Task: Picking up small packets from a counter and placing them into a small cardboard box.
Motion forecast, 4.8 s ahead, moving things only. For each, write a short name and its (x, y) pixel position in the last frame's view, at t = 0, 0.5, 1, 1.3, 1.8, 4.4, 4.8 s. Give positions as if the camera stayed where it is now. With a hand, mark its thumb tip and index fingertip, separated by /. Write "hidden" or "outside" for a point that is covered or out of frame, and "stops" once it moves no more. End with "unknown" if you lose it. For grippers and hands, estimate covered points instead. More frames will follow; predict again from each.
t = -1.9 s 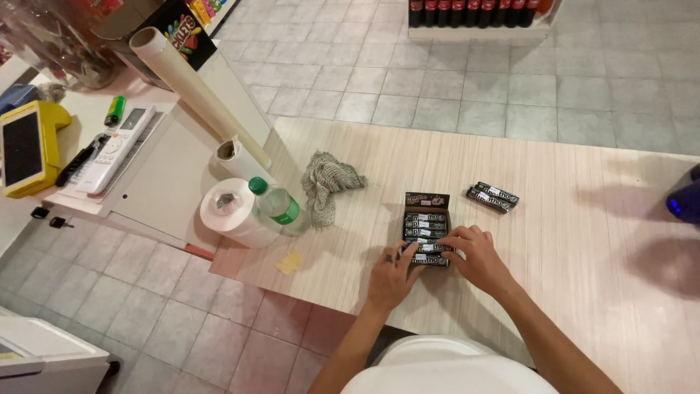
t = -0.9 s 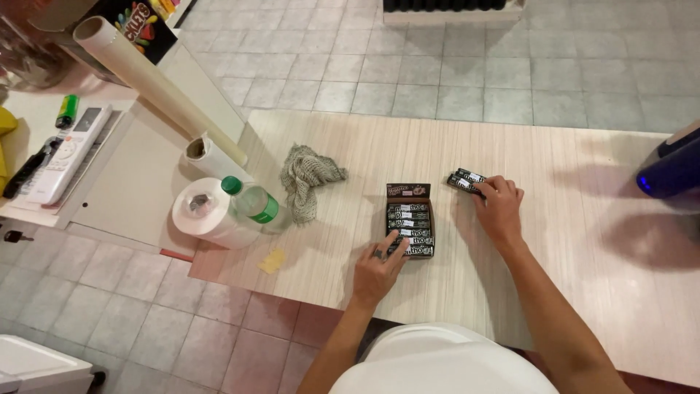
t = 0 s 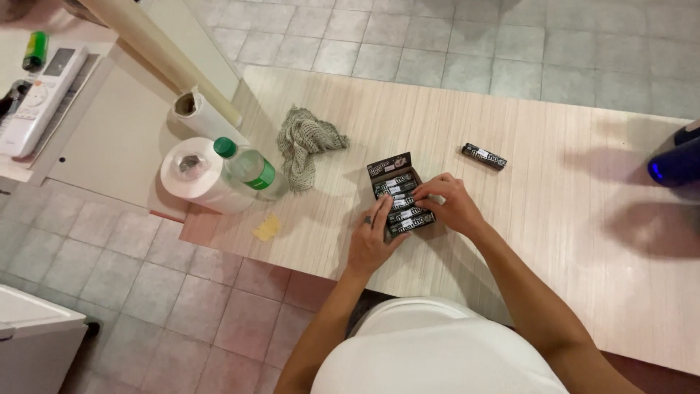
black Mentos display box: (401, 198) (401, 196) (399, 198) (401, 197) (396, 197) (250, 88) (250, 88)
black Mentos roll: (483, 156) (482, 155) (397, 194) (401, 195) hidden hidden hidden
open black Rocklets cardboard box: hidden hidden hidden hidden hidden (370, 89) (379, 194)
left hand: (410, 231)/(391, 197) (411, 233)/(391, 200) (410, 234)/(377, 194) (410, 236)/(373, 196) (412, 242)/(369, 200) (273, 277)/(279, 262) (351, 226)/(364, 217)
right hand: (416, 203)/(416, 200) (483, 164)/(489, 148) (402, 198)/(401, 194) (420, 187)/(416, 173) (397, 221)/(422, 179) (364, 117)/(373, 112) (370, 240)/(362, 223)

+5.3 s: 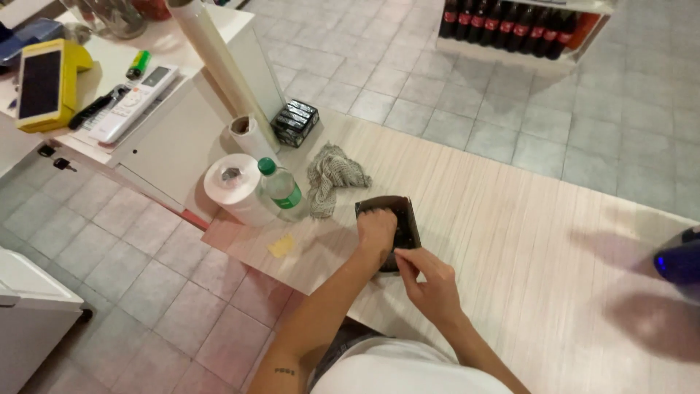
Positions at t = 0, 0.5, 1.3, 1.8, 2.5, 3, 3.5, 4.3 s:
black Rocklets candy packet: hidden (395, 226) (457, 226) (455, 234) (457, 240) stops
black Rocklets candy packet: hidden hidden hidden (384, 223) (408, 264) (465, 206) (445, 216) (449, 219)
left hand: (384, 230)/(385, 223) (382, 226)/(390, 222) (385, 259)/(395, 234) (388, 244)/(395, 240) (403, 261)/(403, 242) (398, 237)/(404, 217) (379, 241)/(391, 220) (379, 230)/(391, 233)
right hand: (400, 261)/(395, 253) (407, 241)/(416, 218) (467, 224)/(478, 217) (460, 231)/(474, 218) (425, 265)/(431, 249) (481, 204)/(490, 190) (456, 207)/(467, 196) (451, 237)/(457, 232)

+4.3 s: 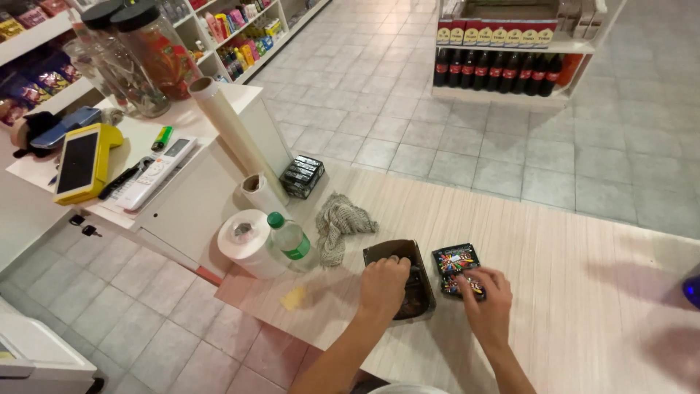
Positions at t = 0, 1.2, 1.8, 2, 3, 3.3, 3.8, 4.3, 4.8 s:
black Rocklets candy packet: hidden (470, 292) (461, 304) stops
black Rocklets candy packet: hidden hidden (430, 305) (434, 306) (456, 264) (458, 266) (458, 266) hidden hidden
black Rocklets candy packet: hidden hidden hidden hidden hidden hidden (439, 273) (463, 261) (461, 258)
left hand: (387, 276)/(398, 279) (396, 303)/(406, 298) (429, 300)/(426, 285) (438, 300)/(431, 282) (395, 283)/(395, 265) (395, 272)/(401, 265) (423, 272)/(420, 253) (396, 298)/(403, 278) (394, 300)/(402, 298)
right hand: (459, 280)/(465, 274) (479, 286)/(496, 271) (439, 310)/(448, 291) (447, 303)/(455, 287) (469, 264)/(484, 249) (448, 268)/(458, 254) (447, 274)/(456, 260) (479, 264)/(489, 257) (467, 262)/(474, 251)

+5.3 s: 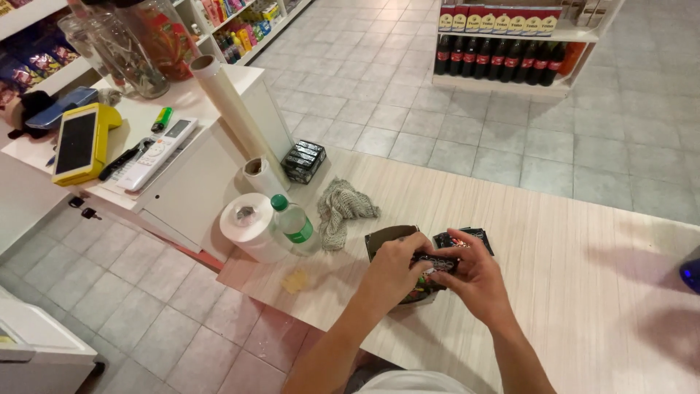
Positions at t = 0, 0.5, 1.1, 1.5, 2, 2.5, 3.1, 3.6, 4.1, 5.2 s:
black Rocklets candy packet: (435, 264) (459, 256) (475, 264) (474, 267) (474, 267) (474, 267) (474, 267) (474, 267) (474, 267) hidden
black Rocklets candy packet: hidden hidden hidden hidden hidden (394, 228) (476, 241) (472, 255) (469, 255) hidden
left hand: (428, 264)/(428, 256) (423, 256)/(413, 246) (399, 274)/(405, 251) (395, 277)/(397, 252) (394, 261)/(397, 245) (393, 234)/(393, 233) (400, 250)/(396, 241) (397, 271)/(399, 252) (396, 261)/(400, 253) (403, 261)/(404, 251)
right hand: (434, 275)/(447, 232) (474, 252)/(500, 219) (475, 264)/(501, 242) (479, 265)/(503, 242) (482, 258)/(505, 235) (455, 259)/(469, 234) (485, 247)/(504, 223) (481, 257)/(499, 241) (474, 253)/(487, 235) (466, 243)/(470, 236)

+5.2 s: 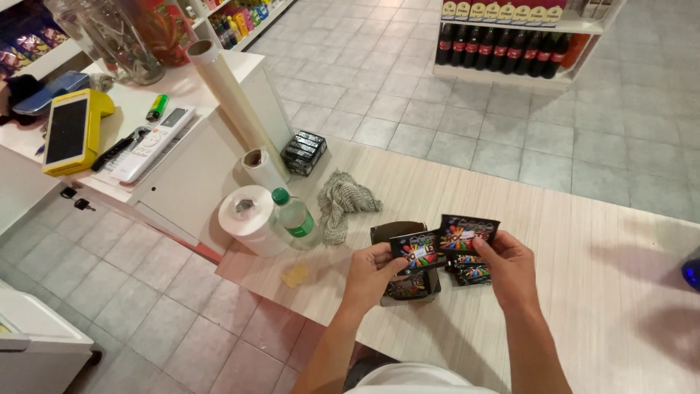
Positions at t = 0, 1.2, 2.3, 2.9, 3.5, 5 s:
black Rocklets candy packet: (418, 252) (484, 255) stops
black Rocklets candy packet: hidden hidden (426, 251) (416, 260) (509, 237) (528, 290)
black Rocklets candy packet: hidden hidden hidden hidden (400, 257) (540, 279)
left hand: (407, 258)/(408, 249) (402, 279)/(411, 270) (417, 261)/(418, 242) (408, 270)/(408, 243) (394, 255)/(389, 240) (432, 281)/(427, 245)
right hand: (471, 241)/(475, 234) (491, 258)/(505, 235) (439, 264)/(448, 239) (443, 254)/(444, 257) (521, 236)/(531, 229) (546, 282)/(577, 276)

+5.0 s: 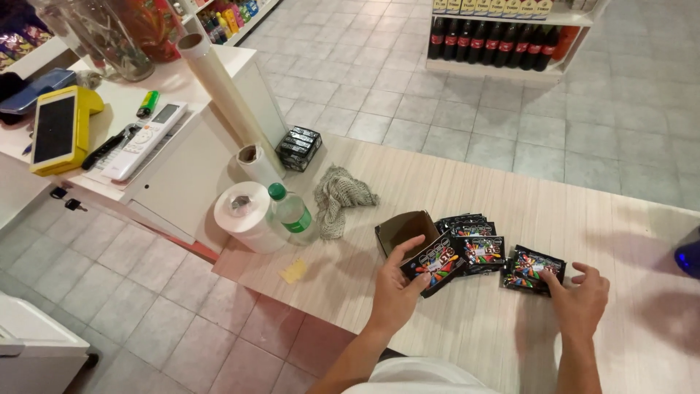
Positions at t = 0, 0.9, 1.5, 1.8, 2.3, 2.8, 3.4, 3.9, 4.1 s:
black Rocklets candy packet: (537, 269) (534, 267) (534, 267) (534, 267) (534, 265) (536, 249) (411, 244) stops
black Rocklets candy packet: (433, 264) (408, 261) (414, 274) stops
left hand: (431, 273)/(425, 238) (420, 297)/(388, 238) (420, 298)/(380, 240) (417, 296)/(381, 240) stops
right hand: (543, 272)/(574, 266) (424, 255)/(412, 249) (425, 268)/(414, 261) (419, 267)/(414, 266) (528, 270)/(536, 249) (555, 247)/(547, 243) (421, 241)/(417, 242) (425, 253)/(415, 250) (425, 253)/(413, 250)

